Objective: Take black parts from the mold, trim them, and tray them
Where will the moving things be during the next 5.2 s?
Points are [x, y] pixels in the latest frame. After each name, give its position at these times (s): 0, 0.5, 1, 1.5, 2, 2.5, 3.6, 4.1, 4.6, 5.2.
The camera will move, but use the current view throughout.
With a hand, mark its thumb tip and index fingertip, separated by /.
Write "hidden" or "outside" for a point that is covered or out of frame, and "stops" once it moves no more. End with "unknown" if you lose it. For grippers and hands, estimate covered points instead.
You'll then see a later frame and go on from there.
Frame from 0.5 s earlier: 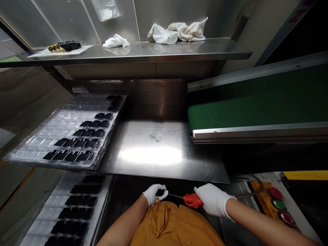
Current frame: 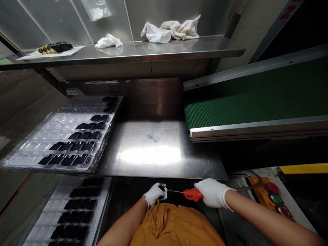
red air blow gun: [193, 195] [193, 192] [191, 193] [191, 194] [190, 196] [185, 198] [182, 197] [181, 197] [183, 198] [186, 194]
black molded plastic part: [162, 189] [165, 191] [162, 189] [159, 190] [157, 191] [158, 190] [156, 187] [156, 186] [158, 186] [160, 186]
left hand: [169, 196]/[166, 185] [162, 198]/[169, 187] [163, 194]/[165, 185] [166, 192]/[163, 186] [161, 182]/[158, 185] [164, 183]/[162, 185] [159, 178]/[157, 181] [160, 187]/[159, 185] unknown
right hand: [207, 200]/[200, 195] [209, 200]/[202, 195] [197, 202]/[198, 197] [205, 200]/[199, 196] [200, 202]/[196, 196] [197, 203]/[191, 192] [190, 204]/[186, 189] [190, 202]/[186, 188] [195, 204]/[190, 194] [200, 198]/[194, 193]

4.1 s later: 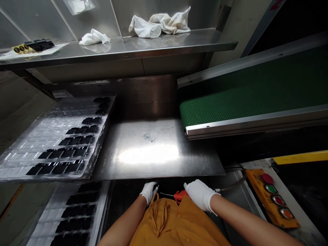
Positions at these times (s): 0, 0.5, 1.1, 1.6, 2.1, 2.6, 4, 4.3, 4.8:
red air blow gun: [181, 196] [183, 197] [185, 193] [189, 193] [189, 191] [187, 191] [245, 116] [225, 122] [226, 127]
black molded plastic part: [155, 187] [157, 187] [159, 187] [160, 185] [156, 187] [159, 188] [166, 188] [165, 176] [161, 180]
right hand: [190, 201]/[185, 186] [195, 202]/[189, 192] [199, 196]/[194, 191] [203, 197]/[197, 192] [201, 197]/[195, 190] [200, 196]/[194, 189] [230, 122]/[232, 109] [216, 127]/[228, 113] [216, 141]/[225, 129]

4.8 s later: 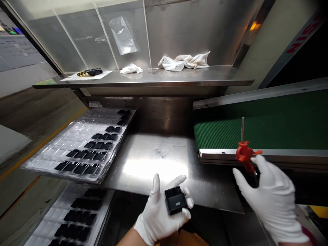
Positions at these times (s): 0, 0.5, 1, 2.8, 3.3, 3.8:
red air blow gun: [244, 155] [244, 155] [244, 155] [244, 155] [229, 192] [212, 231]
black molded plastic part: [175, 200] [181, 203] [160, 194] [172, 202] [168, 215] [164, 224]
left hand: [159, 175]/[183, 178] [197, 224]/[181, 176] [174, 203]/[162, 172] [186, 201]/[181, 199] [175, 213]/[177, 212] [169, 235]/[168, 225]
right hand: [234, 170]/[245, 159] [190, 207]/[183, 203] [163, 213]/[162, 192] [208, 196]/[207, 185] unknown

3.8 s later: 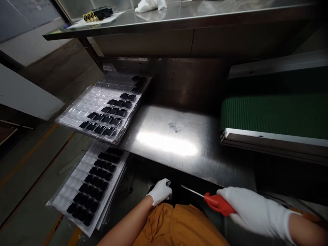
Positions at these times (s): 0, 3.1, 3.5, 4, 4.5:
red air blow gun: [218, 204] [303, 148] stops
black molded plastic part: [169, 184] [181, 215] [188, 229] [191, 233] [191, 236]
left hand: [172, 193]/[173, 186] [190, 222]/[190, 218] [200, 237]/[206, 240] outside outside

